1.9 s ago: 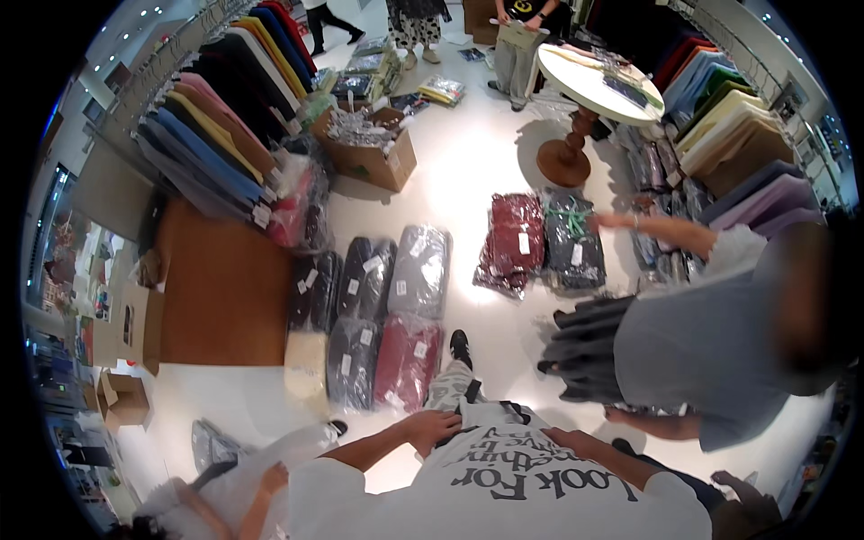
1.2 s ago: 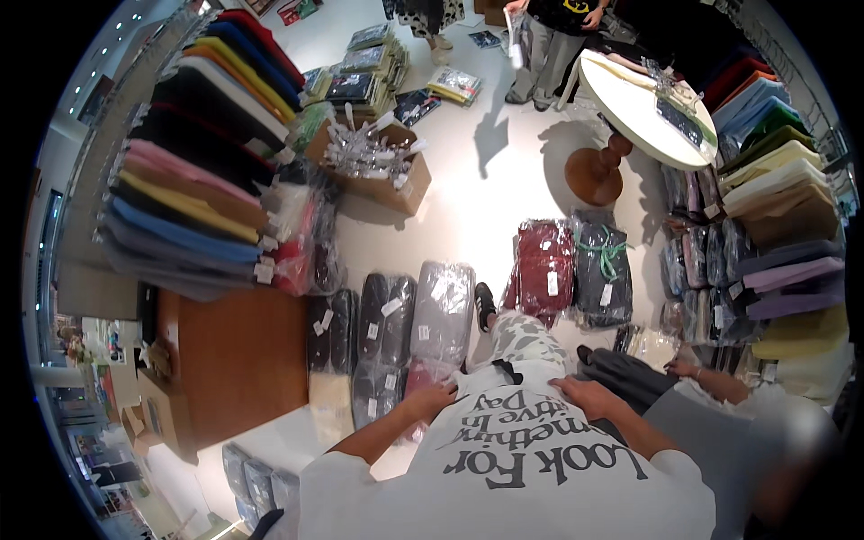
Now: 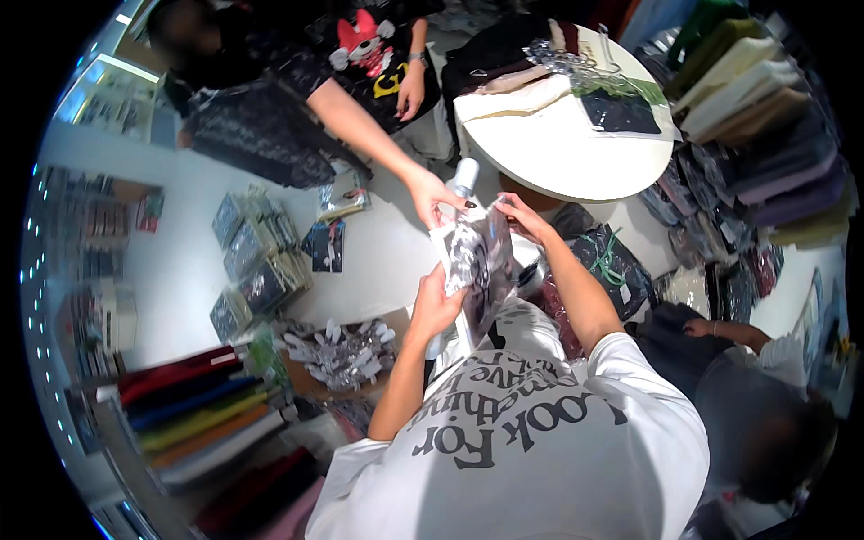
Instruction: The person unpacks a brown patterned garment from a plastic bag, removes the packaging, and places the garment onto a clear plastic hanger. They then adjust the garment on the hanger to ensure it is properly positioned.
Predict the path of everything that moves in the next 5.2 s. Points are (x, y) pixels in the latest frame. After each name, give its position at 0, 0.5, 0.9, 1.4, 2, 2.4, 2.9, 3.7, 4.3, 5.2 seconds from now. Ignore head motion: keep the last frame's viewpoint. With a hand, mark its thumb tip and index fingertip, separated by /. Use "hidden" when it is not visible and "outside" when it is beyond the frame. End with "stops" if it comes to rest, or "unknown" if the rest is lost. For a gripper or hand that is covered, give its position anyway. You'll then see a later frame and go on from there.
printed plastic garment bag: (483, 267) (582, 215) (629, 195) (598, 103) (599, 58) (603, 72) (639, 95) (644, 94) (623, 86) (624, 103)
brown lace garment: (486, 267) (602, 182) (641, 176) (613, 55) outside (621, 14) (670, 41) (673, 39) (657, 22) (635, 49)
clear plastic hanger: (459, 243) (538, 150) (537, 123) hidden hidden hidden hidden hidden hidden (559, 104)
left hand: (467, 283)/(464, 264) (533, 164)/(532, 159) (536, 132)/(526, 141) (567, 65)/(572, 75) (594, 78)/(594, 77) (614, 93)/(618, 90) (619, 98)/(617, 96) (622, 95)/(628, 92) (608, 92)/(610, 87) (548, 143)/(552, 136)
right hand: (497, 205)/(497, 199) (631, 250)/(627, 245) (669, 244)/(649, 234) (646, 168)/(643, 165) (613, 86)/(614, 83) (622, 104)/(626, 102) (666, 139)/(668, 138) (652, 127)/(653, 107) (630, 116)/(635, 115) (655, 137)/(653, 129)

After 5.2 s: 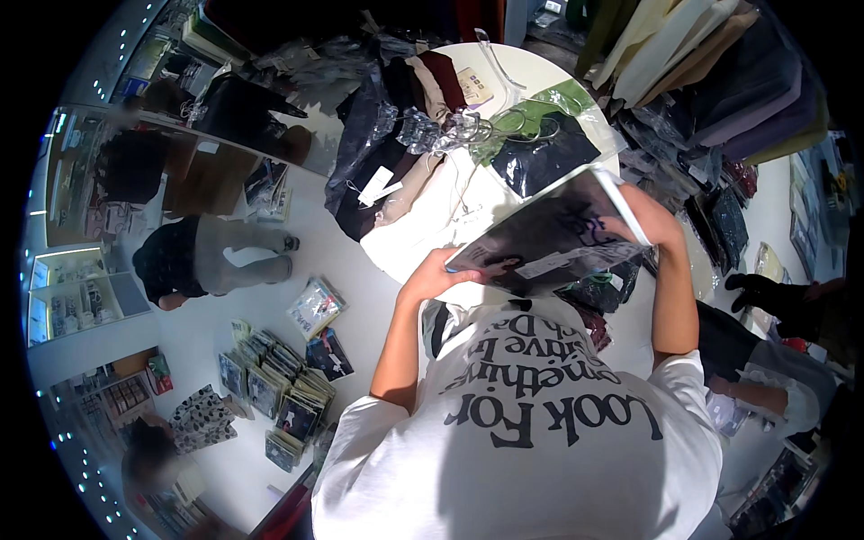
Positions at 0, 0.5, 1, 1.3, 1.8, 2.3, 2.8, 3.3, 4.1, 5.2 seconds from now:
printed plastic garment bag: (551, 240) (531, 226) (528, 219) (553, 251) (551, 258) (573, 260) (590, 271) (580, 270) (590, 269) (532, 262)
brown lace garment: (551, 240) (538, 228) (531, 223) (545, 251) (542, 258) (567, 257) (591, 264) (577, 254) (585, 251) (566, 248)
left hand: (477, 279)/(478, 261) (424, 196)/(440, 198) (428, 167)/(430, 174) (555, 216)/(561, 175) (541, 209)/(542, 204) (563, 235)/(563, 209) (578, 232)/(582, 225) (576, 232)/(574, 225) (586, 221)/(579, 219) (492, 233)/(480, 175)
right hand: (601, 228)/(596, 211) (601, 232)/(609, 196) (584, 253)/(590, 227) (563, 243)/(566, 229) (554, 255)/(547, 240) (584, 259)/(586, 248) (599, 294)/(611, 283) (601, 282)/(606, 277) (621, 295)/(624, 288) (577, 226)/(575, 212)

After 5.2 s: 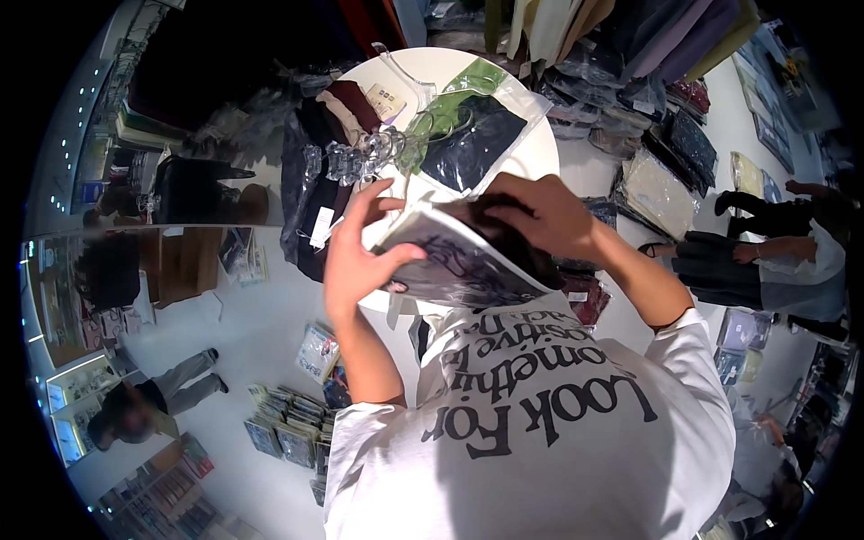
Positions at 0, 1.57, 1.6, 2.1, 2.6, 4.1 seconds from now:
printed plastic garment bag: (459, 263) (370, 132) stops
brown lace garment: (493, 236) (544, 201) (539, 204) (446, 188) (441, 189) (433, 203)
left hand: (418, 246)/(389, 195) (325, 183)/(304, 192) (336, 183)/(312, 188) (426, 220)/(426, 212) (422, 222)/(423, 218) (347, 211)/(336, 195)
right hand: (496, 211)/(491, 197) (587, 151)/(578, 145) (576, 146)/(568, 143) (505, 131)/(495, 135) (489, 173)/(516, 153) (506, 206)/(499, 187)

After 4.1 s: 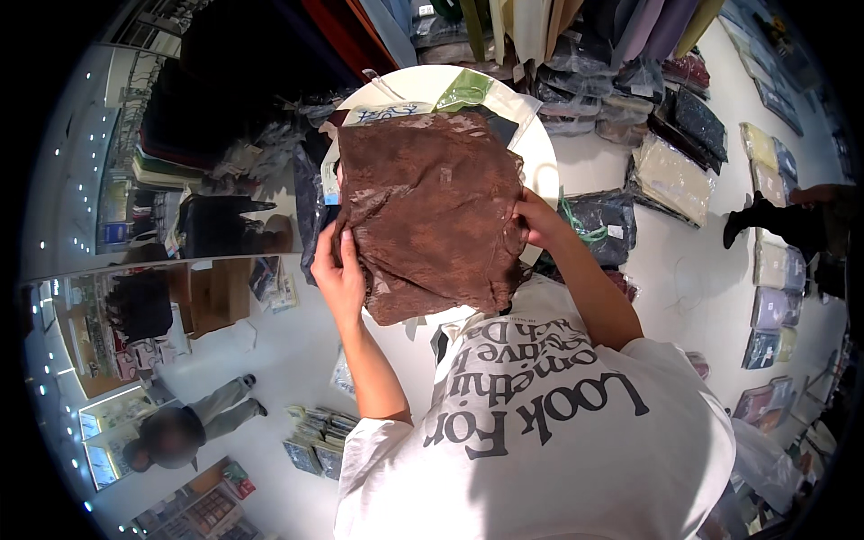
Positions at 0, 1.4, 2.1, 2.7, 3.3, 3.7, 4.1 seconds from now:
brown lace garment: (429, 216) (464, 188) (425, 257) (412, 265) (426, 306) (390, 413) (403, 493)
white cardboard insert: hidden (546, 228) (550, 122) (473, 141) stops
left hand: (348, 233)/(338, 219) (402, 217)/(354, 186) (340, 302)/(345, 294) (390, 329)/(392, 323) (383, 316)/(381, 310) outside (369, 468)/(345, 446)
right hand: (504, 210)/(495, 193) (524, 177)/(508, 167) (585, 98)/(579, 86) (464, 223)/(477, 257) (467, 285)/(460, 280) (414, 421)/(372, 384) (377, 510)/(379, 477)

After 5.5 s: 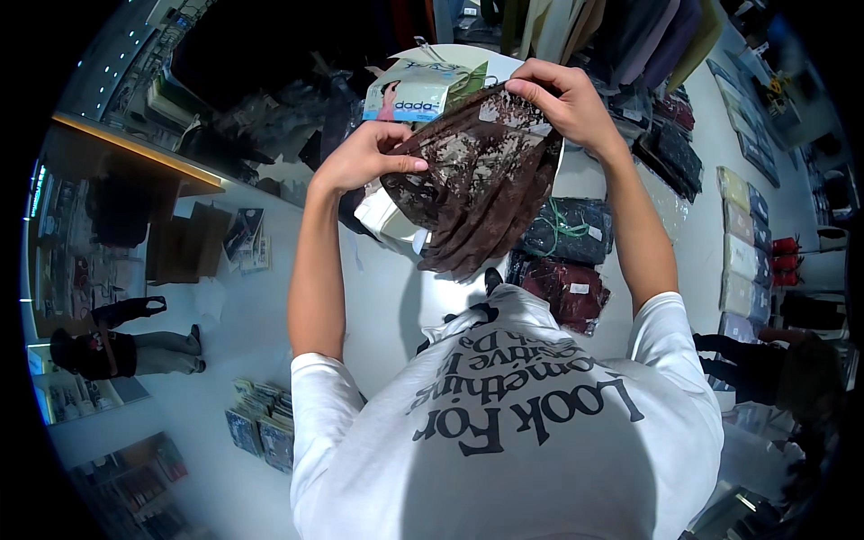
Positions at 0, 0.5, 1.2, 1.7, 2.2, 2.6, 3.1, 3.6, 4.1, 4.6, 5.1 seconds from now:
brown lace garment: (475, 175) (489, 203) (420, 213) (416, 267) (464, 212) (450, 183) (463, 164) (473, 157) (447, 146) (469, 136) (476, 221)
left hand: (425, 166)/(412, 161) (419, 209)/(419, 209) (357, 216)/(361, 216) (494, 262)/(484, 238) (409, 218)/(409, 203) (358, 142)/(366, 150) (384, 132)/(372, 145) (378, 137)/(380, 143) (299, 51)/(292, 54) (282, 84)/(289, 82) (417, 237)/(423, 228)
right hand: (512, 90)/(512, 90) (560, 176)/(577, 163) (479, 130)/(474, 144) (401, 230)/(424, 240) (449, 177)/(450, 169) (514, 117)/(503, 114) (515, 55)/(510, 56) (547, 43)/(554, 49) (577, 19)/(584, 24) (604, 52)/(623, 60) (522, 188)/(529, 192)

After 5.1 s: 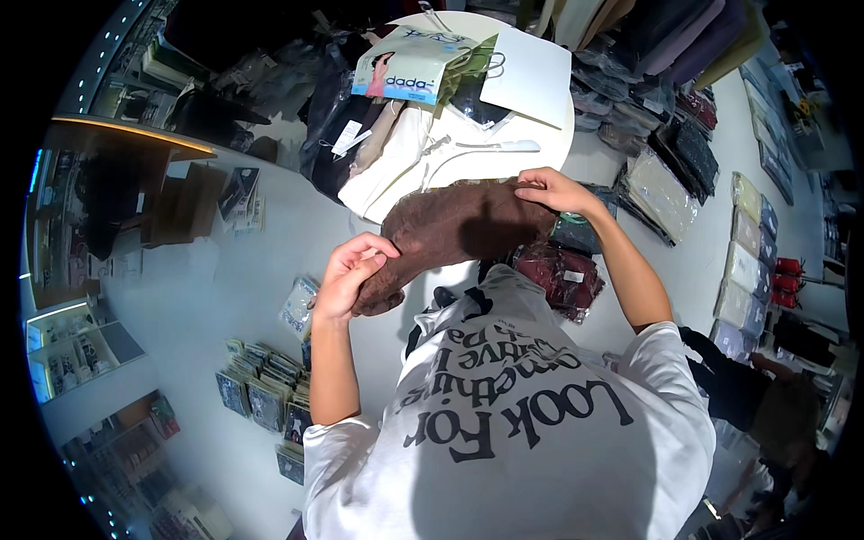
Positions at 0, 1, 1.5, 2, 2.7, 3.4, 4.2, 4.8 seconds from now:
brown lace garment: (456, 229) (462, 223) (473, 200) (487, 202) (439, 207) (425, 172) (430, 183) (410, 188)
clear plastic hanger: (452, 147) (507, 155) (557, 110) (559, 119) (571, 149) (582, 151) (539, 137) (521, 126)
left hand: (386, 252)/(393, 242) (442, 250)/(434, 246) (415, 223)/(416, 215) (435, 214)/(433, 194) (373, 188)/(373, 175) (383, 137)/(375, 128) (377, 166)/(368, 155) (357, 166)/(354, 150)
right hand: (515, 191)/(523, 195) (530, 172)/(525, 148) (563, 144)/(572, 128) (602, 144)/(599, 113) (549, 166)/(546, 157) (573, 171)/(572, 172) (543, 163)/(542, 159) (523, 158)/(520, 154)

